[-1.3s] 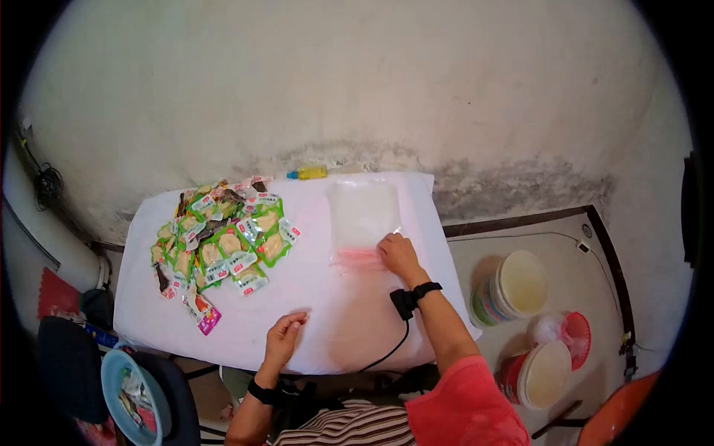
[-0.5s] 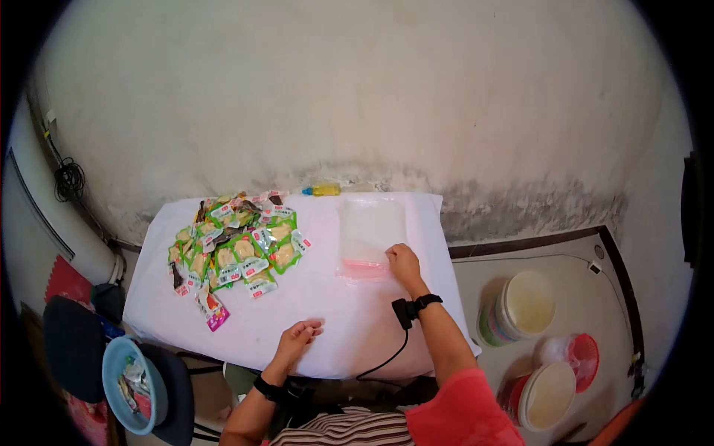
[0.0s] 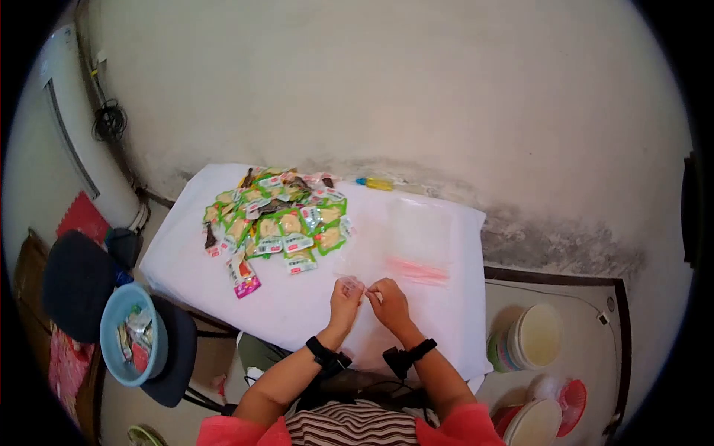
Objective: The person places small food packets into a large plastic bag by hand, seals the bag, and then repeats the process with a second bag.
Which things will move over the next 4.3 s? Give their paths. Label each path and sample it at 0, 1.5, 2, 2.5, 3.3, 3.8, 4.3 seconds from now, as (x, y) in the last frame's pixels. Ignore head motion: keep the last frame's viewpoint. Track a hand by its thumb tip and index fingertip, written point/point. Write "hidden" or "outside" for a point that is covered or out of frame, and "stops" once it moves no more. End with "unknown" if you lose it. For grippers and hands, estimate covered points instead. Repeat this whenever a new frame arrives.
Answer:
clear zip plastic bag: (374, 254) (358, 286) (358, 286) (369, 282) (345, 293) (349, 288) (354, 288)
light green snack packet: (299, 259) (302, 267) (373, 300) (385, 345) (358, 309) (362, 305) (364, 302)
left hand: (358, 282)/(357, 280) (298, 283)/(295, 279) (343, 322)/(340, 312) (352, 316)/(351, 314) (349, 350)/(353, 338) (357, 338)/(359, 321) (351, 323)/(354, 317)
right hand: (370, 291)/(374, 290) (391, 313)/(385, 300) (374, 315)/(373, 303) (394, 353)/(390, 343) (380, 331)/(383, 321) stops

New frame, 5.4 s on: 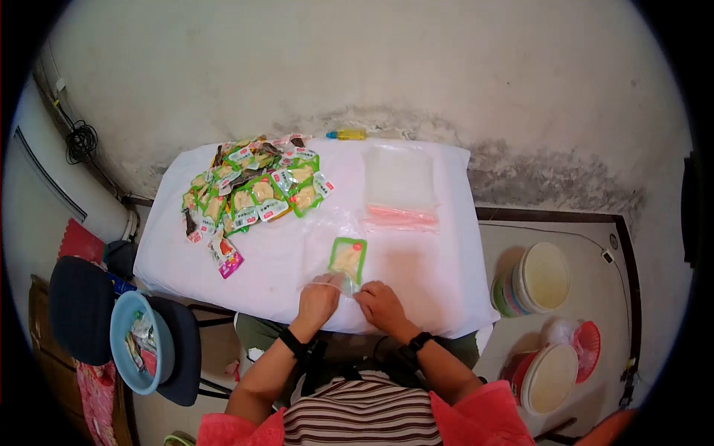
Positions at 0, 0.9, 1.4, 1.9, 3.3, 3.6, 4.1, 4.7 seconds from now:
clear zip plastic bag: (332, 251) (304, 261) (310, 258) stops
light green snack packet: (346, 263) (325, 260) (325, 241) (324, 231) stops
pink and white snack packet: (225, 255) (225, 255) (225, 255) (225, 255) (236, 269) (286, 283) (378, 324) (326, 290)
left hand: (335, 287)/(339, 278) (324, 293)/(327, 277) (325, 271)/(329, 252) (336, 265)/(326, 245) (223, 273)/(226, 272) (270, 288)/(273, 289) (313, 299)/(307, 286) (316, 306)/(315, 298)
right hand: (360, 299)/(358, 295) (346, 293)/(347, 288) (349, 291)/(348, 288) (351, 288)/(348, 285) (361, 284)/(361, 274) (322, 314)/(323, 303) (391, 326)/(387, 318) (337, 296)/(335, 299)

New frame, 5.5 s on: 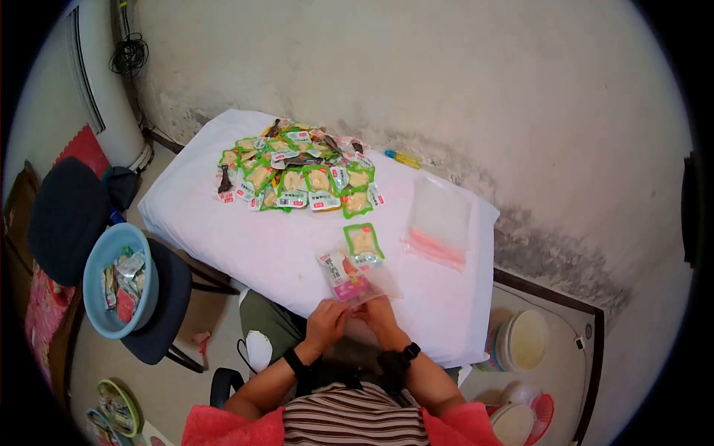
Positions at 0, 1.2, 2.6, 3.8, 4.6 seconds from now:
clear zip plastic bag: (356, 268) (358, 270) (368, 274) (374, 272) (360, 269)
pink and white snack packet: (343, 274) (335, 254) (347, 260) stops
yellow snack packet: hidden hidden (349, 238) (403, 319) (346, 269)
left hand: (345, 309)/(347, 304) (352, 316)/(355, 308) (328, 261)/(331, 262) (368, 305)/(367, 302) (364, 310)/(364, 306)
right hand: (356, 287)/(354, 283) (364, 276)/(354, 266) (382, 301)/(370, 299) (414, 327)/(414, 323) (355, 284)/(356, 295)

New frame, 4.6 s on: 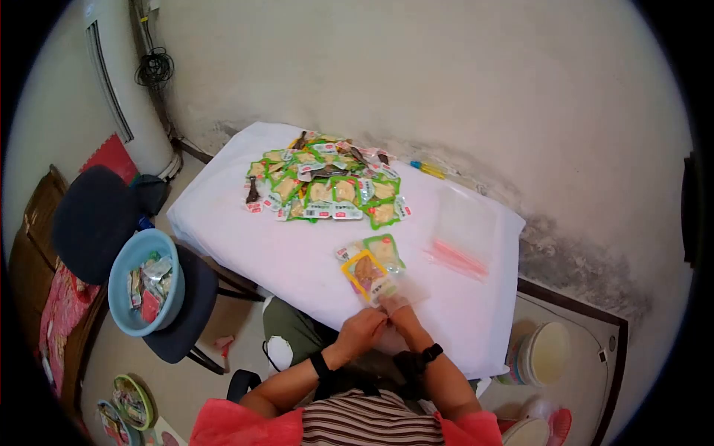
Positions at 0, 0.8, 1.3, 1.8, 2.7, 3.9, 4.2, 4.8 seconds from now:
yellow snack packet: (369, 279) (362, 265) stops
dark green snack packet: hidden hidden hidden (284, 183) (418, 309) (392, 303) (386, 275) (387, 261)
left hand: (385, 320)/(384, 315) (314, 197)/(314, 194) (297, 176)/(290, 168) (296, 174)/(282, 162) (411, 322)/(412, 291) (400, 305)/(409, 295) stops
right hand: (378, 293)/(378, 305) (382, 298)/(376, 300) (410, 315)/(409, 310) (409, 314)/(410, 312) (435, 322)/(435, 305) (407, 312)/(403, 302) (394, 299)/(399, 281) (400, 289)/(398, 274)

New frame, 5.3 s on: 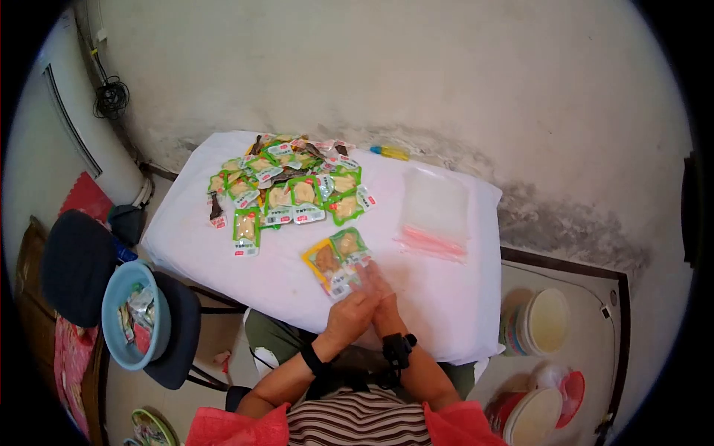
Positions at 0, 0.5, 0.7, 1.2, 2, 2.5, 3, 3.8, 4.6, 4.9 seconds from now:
crinkled green snack packet: hidden hidden hidden hidden hidden hidden hidden (295, 205) (287, 212) (296, 242)
clear packet with dark brown snack: (288, 175) (288, 175) (288, 175) (288, 175) (264, 216) (276, 235) (272, 252) stops
light green snack packet: (306, 198) (306, 198) (306, 198) (306, 198) (306, 198) (306, 198) (341, 209) (343, 219) stops
light green snack packet: (278, 203) (278, 203) (278, 203) (278, 203) (278, 203) (278, 203) (278, 203) (261, 209) stops
left hand: (373, 303)/(379, 294) (352, 287)/(349, 268) (339, 268)/(338, 254) (277, 198)/(274, 190) (250, 222)/(250, 216) (287, 240)/(274, 221) (342, 218)/(332, 193) (287, 229)/(279, 208) (270, 213)/(273, 207) (274, 245)/(278, 232)
right hand: (375, 270)/(369, 258) (378, 306)/(373, 304) (413, 294)/(407, 299) (415, 294)/(411, 299) (414, 295)/(411, 299) (415, 295)/(410, 299) (412, 297)/(410, 301) (412, 296)/(411, 301) (413, 295)/(411, 300) (419, 295)/(414, 296)

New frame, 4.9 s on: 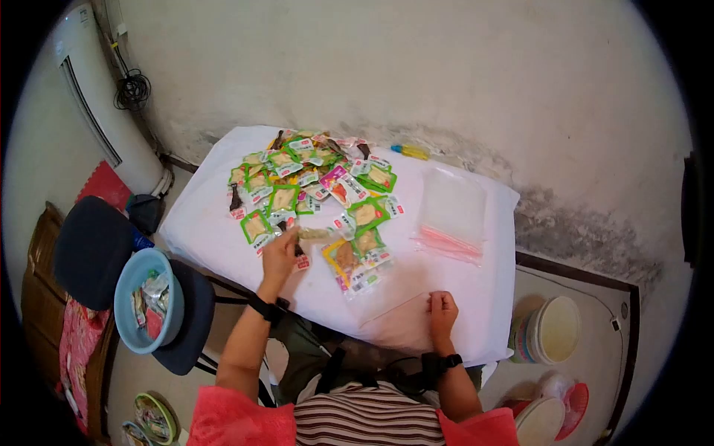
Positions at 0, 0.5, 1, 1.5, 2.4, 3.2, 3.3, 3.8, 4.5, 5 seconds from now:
clear zip plastic bag: (374, 281) (376, 279) (372, 277) (369, 269) (367, 270) (383, 254) (385, 256) (389, 255) stops
dark green snack packet: (370, 245) (370, 245) (370, 245) (370, 245) (370, 245) (401, 275) stops
crinkled green snack packet: (314, 235) (409, 305) (405, 317) (352, 265) (348, 260) (372, 273) stops
left hand: (292, 237)/(296, 225) (375, 306)/(377, 283) (378, 309)/(381, 302) (376, 305)/(376, 298) (360, 319)/(364, 307) (339, 229)/(340, 225) (346, 237)/(347, 228) (350, 237)/(348, 231) stops
right hand: (432, 294)/(427, 295) (422, 311)/(420, 303) (417, 319)/(416, 314) (372, 275)/(368, 269) (415, 298)/(412, 280) (424, 225)/(423, 222) (428, 231)/(426, 227) (441, 233)/(439, 230) (443, 239)/(441, 236) (444, 239)/(441, 239)

